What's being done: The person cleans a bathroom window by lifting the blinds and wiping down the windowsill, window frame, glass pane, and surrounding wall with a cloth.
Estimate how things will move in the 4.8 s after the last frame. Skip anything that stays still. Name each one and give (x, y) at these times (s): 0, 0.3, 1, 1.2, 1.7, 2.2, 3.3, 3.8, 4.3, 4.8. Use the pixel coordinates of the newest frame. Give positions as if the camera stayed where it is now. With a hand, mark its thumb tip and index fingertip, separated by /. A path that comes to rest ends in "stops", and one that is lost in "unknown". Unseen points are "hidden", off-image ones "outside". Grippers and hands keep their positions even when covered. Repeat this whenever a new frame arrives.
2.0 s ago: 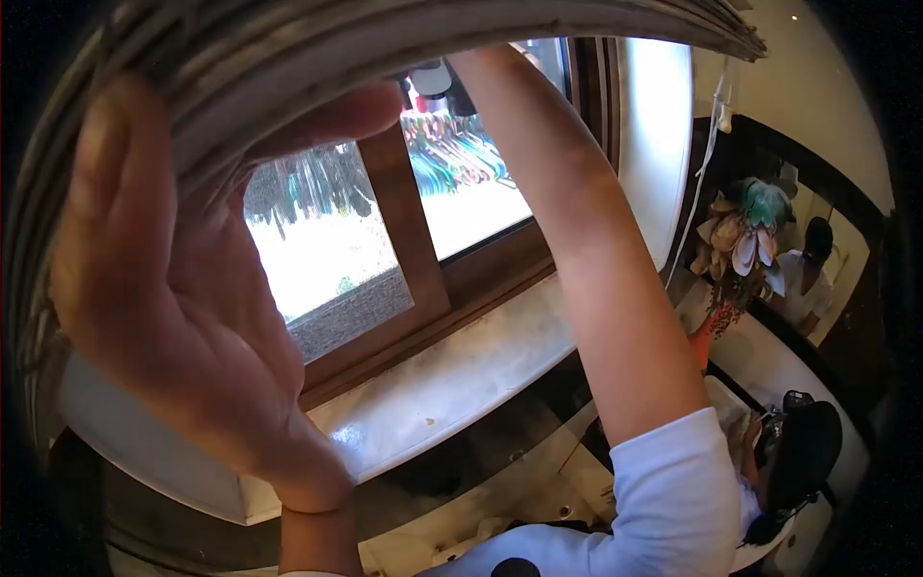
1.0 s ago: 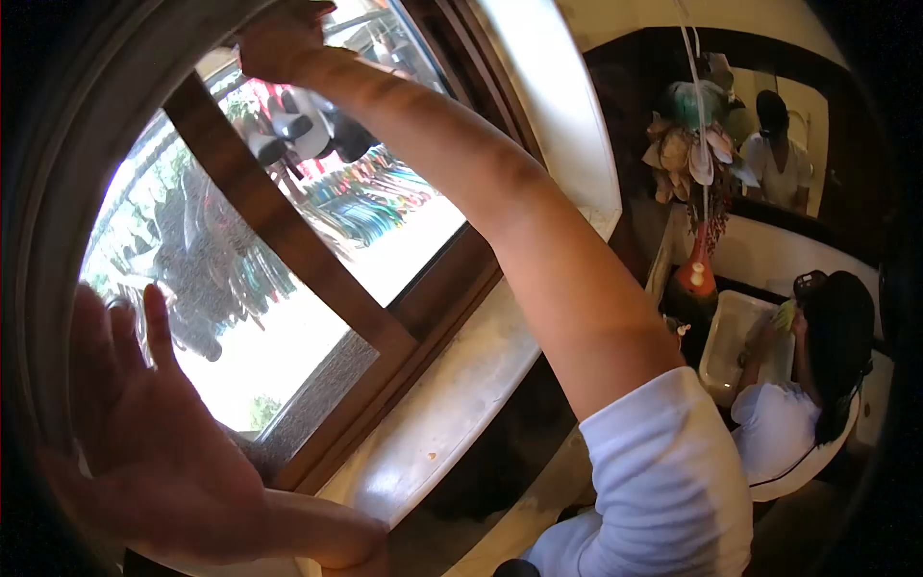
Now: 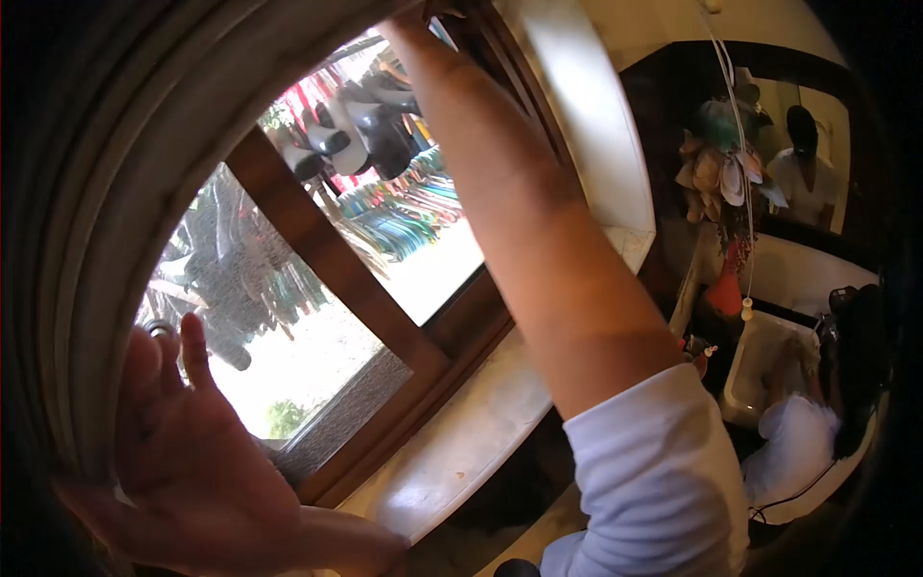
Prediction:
white slatted window blinds: (123, 130) (108, 146) (139, 155) (136, 178) (182, 148) (269, 86) hidden hidden hidden hidden
orange cleaning cloth: (326, 28) (320, 30) hidden hidden hidden hidden (493, 109) (471, 20) (510, 26) (546, 112)
left hand: (83, 489)/(74, 329) (82, 481)/(72, 333) (87, 482)/(68, 340) (103, 482)/(76, 336) (154, 508)/(127, 380) (127, 525)/(85, 380) unknown
right hand: outside (236, 52)/(224, 34) (395, 21)/(402, 5) (439, 23)/(448, 10) (503, 30)/(517, 24) (506, 20)/(522, 19) (486, 55)/(504, 52) outside outside (512, 58)/(506, 41)

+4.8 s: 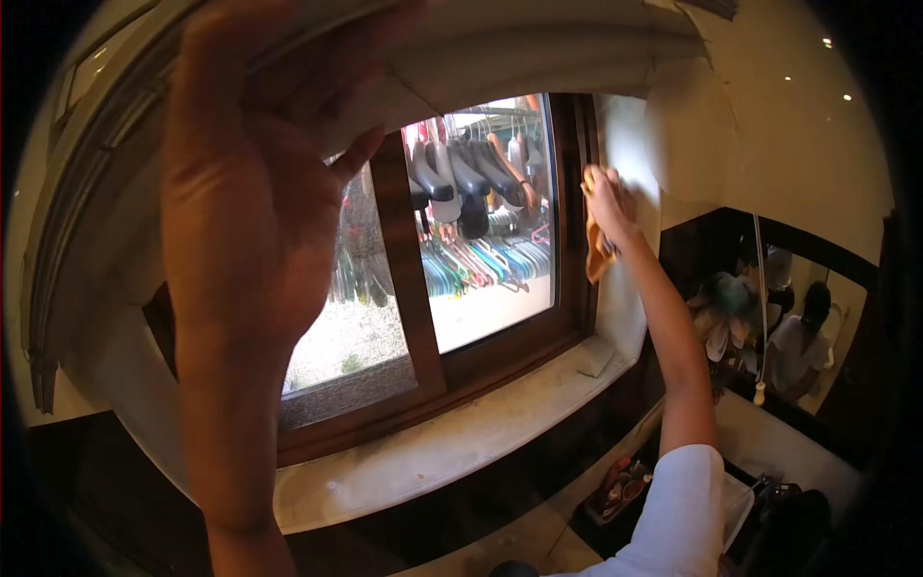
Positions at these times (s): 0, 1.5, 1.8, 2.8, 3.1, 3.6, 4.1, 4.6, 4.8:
white slatted window blinds: (404, 50) (410, 88) (420, 8) outside (431, 1) (376, 3) (390, 18) (360, 169) (345, 229)
orange cleaning cloth: (597, 238) (575, 240) (554, 176) (525, 129) (569, 132) (541, 120) (477, 146) (513, 348) (543, 312)
left hand: (186, 23)/outside (174, 94)/(301, 67) outside outside outside outside outside (401, 250)/(414, 229) (402, 298)/(407, 271)
right hand: (591, 187)/(593, 172) (570, 195)/(569, 181) (551, 139)/(553, 130) (475, 100)/(485, 78) (552, 121)/(562, 101) (531, 121)/(546, 101) (412, 145)/(411, 113) (511, 347)/(502, 318) (540, 308)/(555, 294)

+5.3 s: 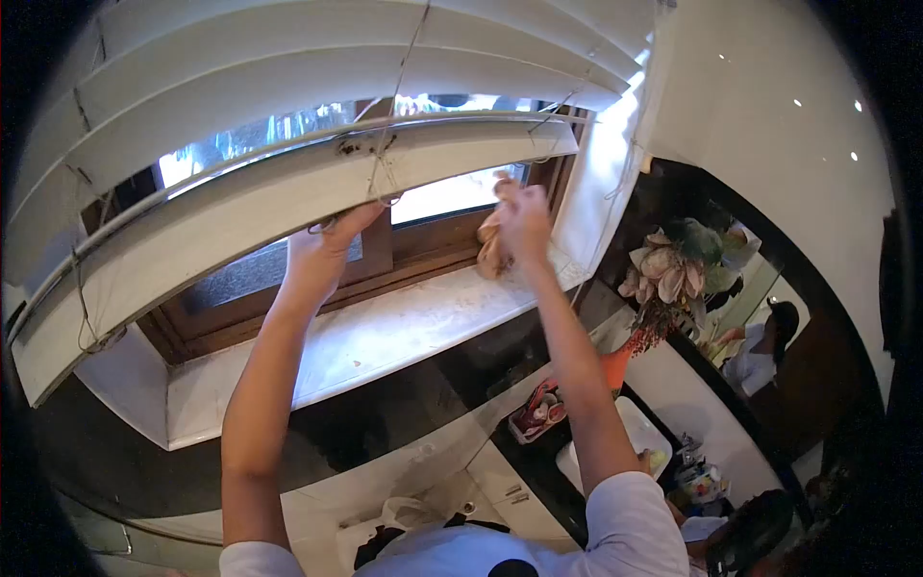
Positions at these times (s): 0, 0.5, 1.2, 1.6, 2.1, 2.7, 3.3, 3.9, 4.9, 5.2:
white slatted window blinds: (325, 130) (312, 147) (306, 168) (286, 160) (287, 179) (286, 181) (272, 188) (271, 181) (304, 168) (295, 164)
orange cleaning cloth: (495, 238) (519, 212) (486, 203) (523, 233) (458, 246) (465, 252) (480, 225) (483, 203) (415, 225) (420, 227)
left hand: (377, 202)/(371, 187) (368, 207)/(363, 192) (370, 208)/(368, 192) (365, 205)/(361, 185) (382, 229)/(385, 209) (382, 219)/(396, 200) (375, 229)/(393, 205) (368, 212)/(370, 196) stops
right hand: (504, 207)/(504, 192) (528, 182)/(528, 170) (481, 214)/(481, 206) (538, 204)/(532, 197) (466, 247)/(453, 234) (469, 225)/(470, 207) (488, 215)/(499, 196) (481, 173)/(502, 165) (438, 241)/(411, 228) (445, 249)/(427, 236)

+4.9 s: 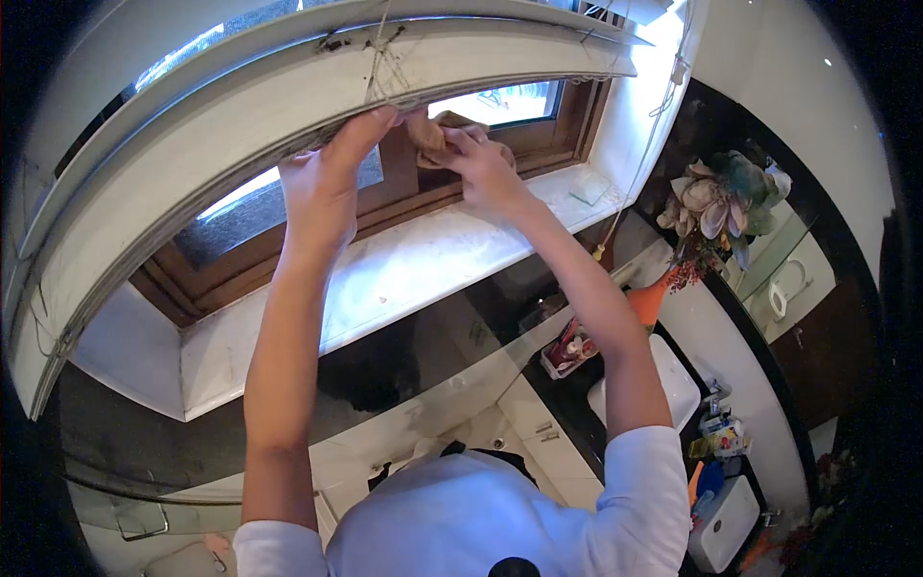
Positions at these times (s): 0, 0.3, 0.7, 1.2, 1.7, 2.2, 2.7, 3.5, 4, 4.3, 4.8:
white slatted window blinds: (296, 72) (285, 72) (268, 90) (279, 89) (267, 98) (268, 100) (284, 71) (288, 73) (300, 78) (299, 68) (281, 77)
orange cleaning cloth: (440, 141) (445, 144) (545, 163) (509, 172) (469, 183) (551, 147) (511, 106) (466, 128) (492, 129) (561, 122) (557, 104)
left hand: (382, 116)/(380, 96) (382, 111)/(377, 93) (386, 121)/(388, 102) (385, 124)/(390, 105) (394, 129)/(393, 108) (396, 122)/(397, 104) (363, 110)/(358, 90) (369, 113)/(359, 95) (387, 124)/(379, 104) (370, 121)/(364, 101) (372, 117)/(366, 98)
right hand: (467, 159)/(435, 145) (475, 167)/(454, 154) (542, 156)/(537, 149) (512, 163)/(521, 159) (481, 201)/(467, 173) (553, 126)/(561, 119) (516, 81)/(518, 68) (486, 148)/(460, 136) (499, 153)/(478, 134) (567, 142)/(555, 121) (557, 114)/(556, 98)

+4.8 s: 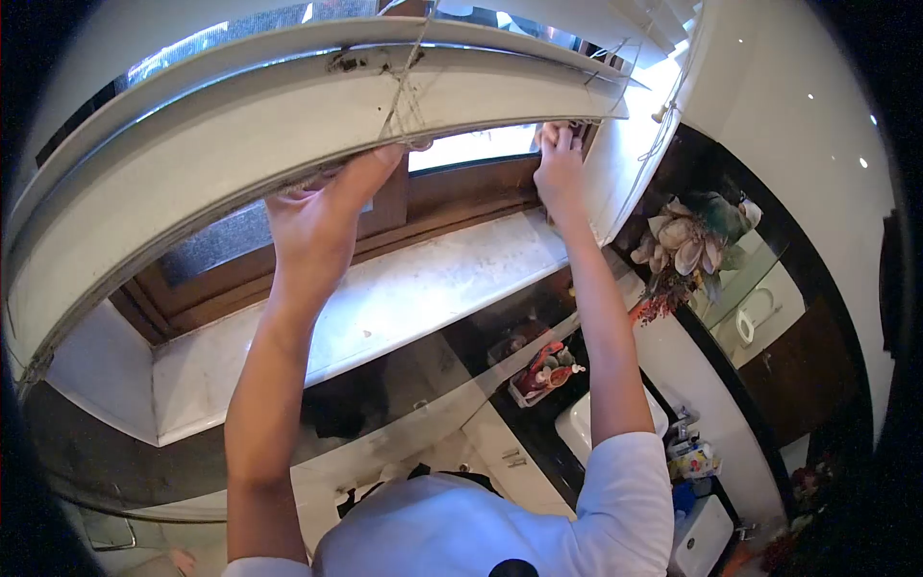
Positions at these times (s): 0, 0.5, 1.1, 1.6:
white slatted window blinds: (296, 94) (288, 101) (341, 106) (408, 77)
orange cleaning cloth: (548, 141) (557, 186) (505, 203) (555, 181)
left hand: (389, 152)/(382, 129) (396, 159)/(386, 127) (421, 166)/(416, 145) (359, 148)/(372, 121)
right hand: (546, 151)/(547, 136) (564, 169)/(555, 147) (468, 195)/(464, 169) (582, 151)/(589, 136)

